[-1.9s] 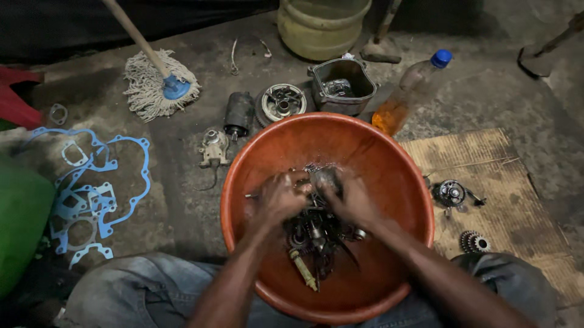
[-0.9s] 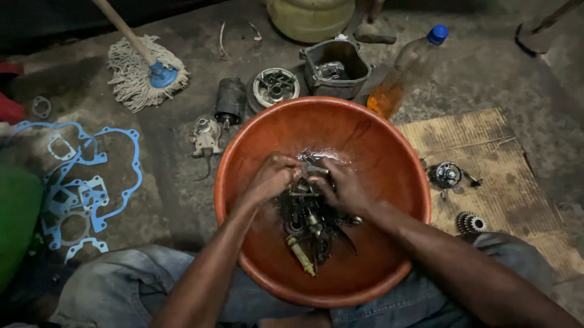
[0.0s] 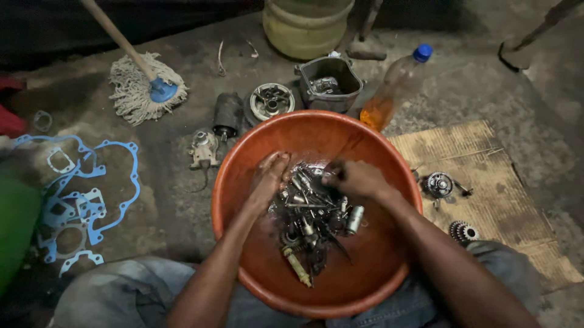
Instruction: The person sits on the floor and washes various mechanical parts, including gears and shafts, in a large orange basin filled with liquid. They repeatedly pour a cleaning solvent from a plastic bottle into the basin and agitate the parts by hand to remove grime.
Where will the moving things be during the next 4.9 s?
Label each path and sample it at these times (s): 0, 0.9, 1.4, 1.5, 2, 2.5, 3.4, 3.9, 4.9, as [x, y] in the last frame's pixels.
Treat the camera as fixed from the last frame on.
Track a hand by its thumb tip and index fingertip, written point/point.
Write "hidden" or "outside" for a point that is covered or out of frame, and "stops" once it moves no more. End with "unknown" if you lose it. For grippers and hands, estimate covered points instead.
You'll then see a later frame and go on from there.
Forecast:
clear plastic bottle with blue cap: [394, 88] [384, 98] [378, 97] [377, 95] [386, 90] [389, 90] [402, 84] [398, 85] [374, 99]
steel gear shaft: hidden hidden hidden hidden hidden [288, 176] [281, 179] [278, 182] [278, 175]
left hand: [286, 155]/[293, 162] [283, 150]/[298, 176] [290, 156]/[303, 160] [292, 154]/[303, 161] [291, 154]/[304, 164] [283, 152]/[298, 160] [274, 146]/[292, 155] [264, 145]/[280, 159] [270, 147]/[281, 154]
right hand: [330, 175]/[334, 164] [385, 99]/[378, 93] [341, 146]/[355, 106] [338, 143]/[352, 109] [344, 140]/[355, 101] [346, 135]/[359, 101] [372, 108]/[373, 92] [365, 110]/[370, 86] [334, 155]/[351, 116]

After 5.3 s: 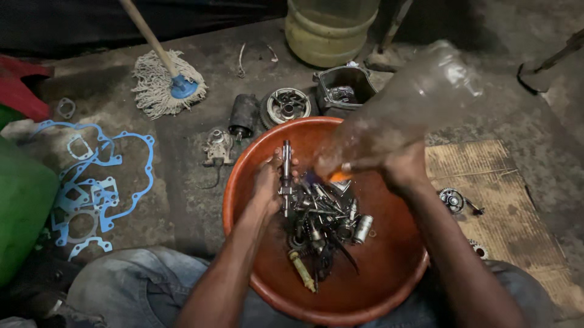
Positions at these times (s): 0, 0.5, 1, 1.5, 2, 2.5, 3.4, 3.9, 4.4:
clear plastic bottle with blue cap: [398, 111] [391, 116] [394, 120] [404, 115] [404, 115] [403, 120] [405, 116] [423, 104] [417, 99]
steel gear shaft: [287, 179] [284, 180] [283, 176] [288, 187] [288, 185] [288, 183] [299, 179] [306, 166] [314, 143]
left hand: [276, 149]/[289, 155] [268, 151]/[285, 155] [270, 156]/[281, 158] [281, 176]/[282, 169] [276, 172]/[281, 171] [272, 169]/[280, 171] [296, 152]/[305, 176] [309, 167]/[315, 161] [321, 145]/[314, 130]
right hand: [369, 140]/[376, 119] [351, 167]/[362, 134] [344, 176]/[365, 132] [347, 175]/[368, 131] [347, 174]/[365, 129] [343, 176]/[360, 133] [345, 164]/[370, 128] [382, 133]/[395, 112] [441, 90]/[415, 99]

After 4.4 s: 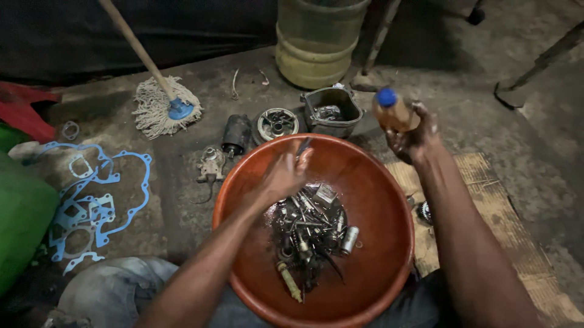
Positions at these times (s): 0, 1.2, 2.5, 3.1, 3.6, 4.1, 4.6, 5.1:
steel gear shaft: [299, 153] [330, 159] [449, 216] stops
round metal flywheel: [276, 126] [276, 126] [276, 126] [276, 126] [276, 126] [276, 126] [276, 126] [288, 121]
dark scrubbing rag: hidden hidden hidden [346, 194] [338, 196] [338, 199] [345, 182] [344, 186]
left hand: [306, 154]/[301, 142] [329, 175]/[330, 153] [419, 173]/[427, 173] [296, 195]/[301, 193] [322, 224]/[322, 214] [296, 236]/[299, 233] [281, 125]/[260, 105] [275, 116]/[263, 113]
right hand: [416, 104]/[394, 112] [461, 151]/[457, 152] [452, 161]/[456, 163] [342, 201]/[346, 191] [339, 204]/[344, 201] [347, 214]/[345, 207] [346, 192]/[345, 185] [347, 196]/[346, 189]

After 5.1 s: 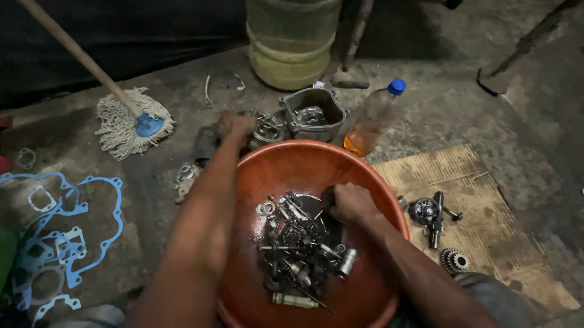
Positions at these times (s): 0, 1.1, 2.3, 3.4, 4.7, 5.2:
round metal flywheel: [265, 128] [294, 218] stops
dark scrubbing rag: [329, 198] [332, 212] [341, 200] [318, 201] [306, 211] [329, 210]
left hand: [249, 124]/[237, 121] [277, 211]/[265, 207] [294, 209]/[301, 198] [283, 208]/[293, 205] [279, 219]/[292, 203] [279, 201]/[287, 200]
right hand: [334, 209]/[332, 201] [334, 223]/[336, 218] [341, 210]/[342, 200] [316, 210]/[313, 197] [299, 208]/[295, 205] [335, 218]/[338, 216]

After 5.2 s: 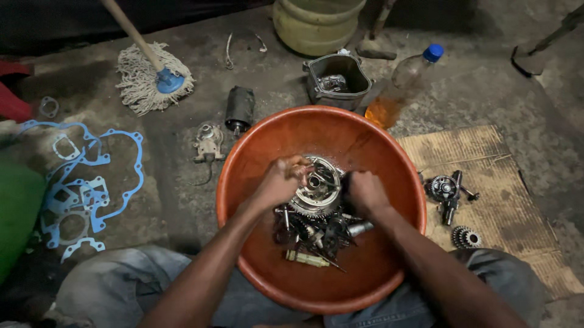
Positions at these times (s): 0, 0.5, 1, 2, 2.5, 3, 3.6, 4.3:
dark scrubbing rag: [347, 183] [323, 175] [329, 175] [353, 158] [353, 174] [335, 166] [355, 168] [311, 173]
left hand: [302, 169]/[310, 169] [300, 181]/[307, 179] [307, 183]/[314, 177] [300, 175]/[304, 174] [299, 161]/[305, 168] [305, 183]/[316, 165] [291, 151]/[302, 155] [294, 154]/[310, 157]
right hand: [353, 191]/[356, 190] [322, 183]/[319, 169] [322, 181]/[319, 171] [343, 166]/[345, 160] [357, 183]/[360, 171] [321, 167]/[321, 160] [354, 171]/[362, 166] [305, 174]/[307, 161]

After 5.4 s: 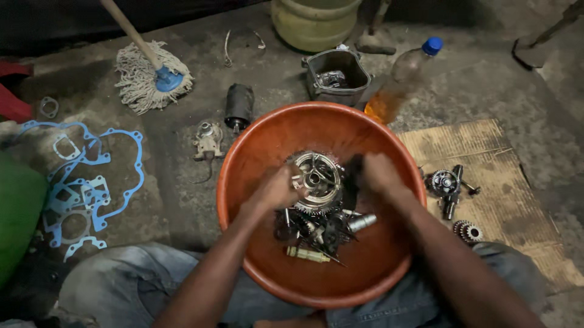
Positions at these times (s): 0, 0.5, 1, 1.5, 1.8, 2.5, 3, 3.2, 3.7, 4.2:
dark scrubbing rag: [353, 168] [347, 180] [311, 182] [314, 175] [314, 167] [330, 159] [315, 167] [323, 166] [329, 165] [356, 172]
long metal bolts: [297, 181] [302, 162] [290, 165] [287, 164] [290, 167] [290, 164] [295, 174] [291, 169] [308, 167] [293, 158]
left hand: [305, 189]/[295, 179] [302, 163]/[305, 158] [296, 165]/[301, 154] [297, 166]/[303, 155] [299, 163]/[306, 156] [301, 156]/[306, 151] [300, 161]/[306, 155] [302, 157]/[306, 157] [307, 162]/[312, 156] [305, 168]/[308, 157]
right hand: [360, 176]/[359, 168] [352, 189]/[356, 184] [309, 179]/[311, 165] [308, 171]/[309, 158] [309, 172]/[308, 156] [334, 165]/[333, 147] [330, 173]/[314, 159] [334, 170]/[318, 157] [342, 171]/[326, 154] [352, 186]/[355, 177]

